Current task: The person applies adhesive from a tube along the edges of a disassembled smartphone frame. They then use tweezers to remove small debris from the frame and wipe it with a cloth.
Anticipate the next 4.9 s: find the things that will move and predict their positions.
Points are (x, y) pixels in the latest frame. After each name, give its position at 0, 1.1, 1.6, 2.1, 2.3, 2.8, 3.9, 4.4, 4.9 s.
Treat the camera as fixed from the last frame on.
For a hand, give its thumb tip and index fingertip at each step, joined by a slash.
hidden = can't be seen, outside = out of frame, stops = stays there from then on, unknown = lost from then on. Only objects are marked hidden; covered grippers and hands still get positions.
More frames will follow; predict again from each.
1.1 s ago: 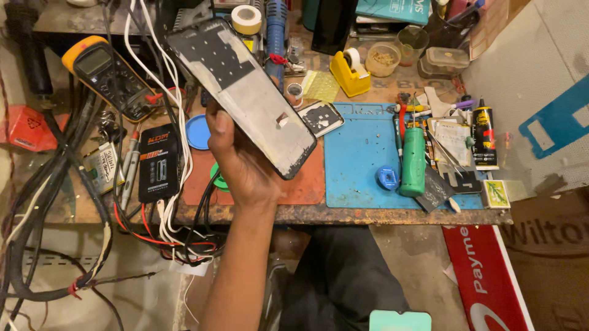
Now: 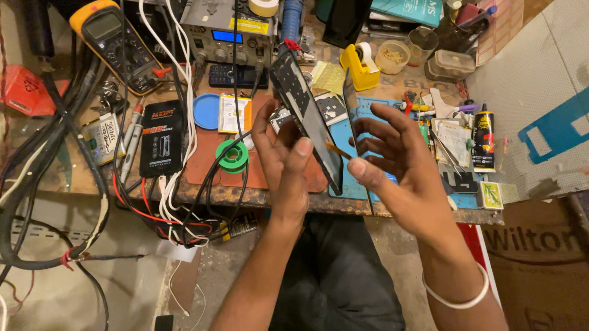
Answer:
disassembled smartphone frame: (306, 118) (302, 113) (295, 109) (292, 109) (292, 108) (292, 112) (290, 120) stops
black smartphone display panel: (359, 138) (317, 103) (311, 101) (304, 102) (303, 102) (302, 106) (296, 116) (296, 122) (291, 122)
left hand: (305, 143)/(272, 102) (291, 117)/(291, 88) (287, 114)/(289, 86) (279, 115)/(282, 88) (280, 116)/(281, 88) (279, 118)/(279, 90) (283, 127)/(281, 97) (272, 128)/(279, 101) (257, 125)/(274, 105)
right hand: (355, 163)/(373, 107) (308, 106)/(312, 80) (300, 108)/(309, 75) (293, 109)/(307, 74) (292, 110)/(306, 74) (291, 114)/(303, 77) (290, 123)/(300, 88) (299, 110)/(303, 92) (331, 149)/(324, 143)

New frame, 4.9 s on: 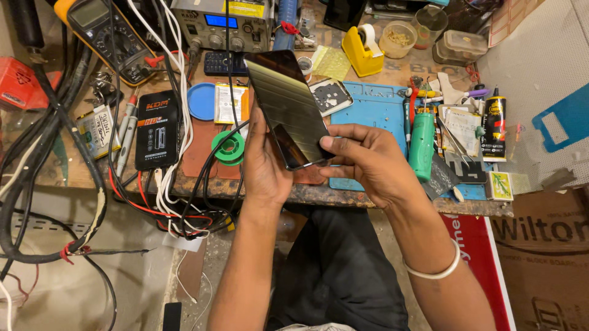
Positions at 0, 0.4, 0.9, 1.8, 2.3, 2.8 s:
disassembled smartphone frame: (287, 112) hidden hidden (322, 131) (346, 162) (353, 163)
black smartphone display panel: (289, 109) (287, 117) (288, 126) hidden hidden hidden
left hand: (253, 113)/(271, 91) (286, 130)/(261, 99) (283, 136)/(255, 103) (276, 133)/(315, 113) (300, 155)/(330, 120) (305, 156)/(334, 122)
right hand: (331, 139)/(324, 132) (342, 145)/(346, 123) (351, 156)/(356, 139) (312, 209)/(315, 192) (360, 141)/(376, 104) (354, 141)/(365, 107)

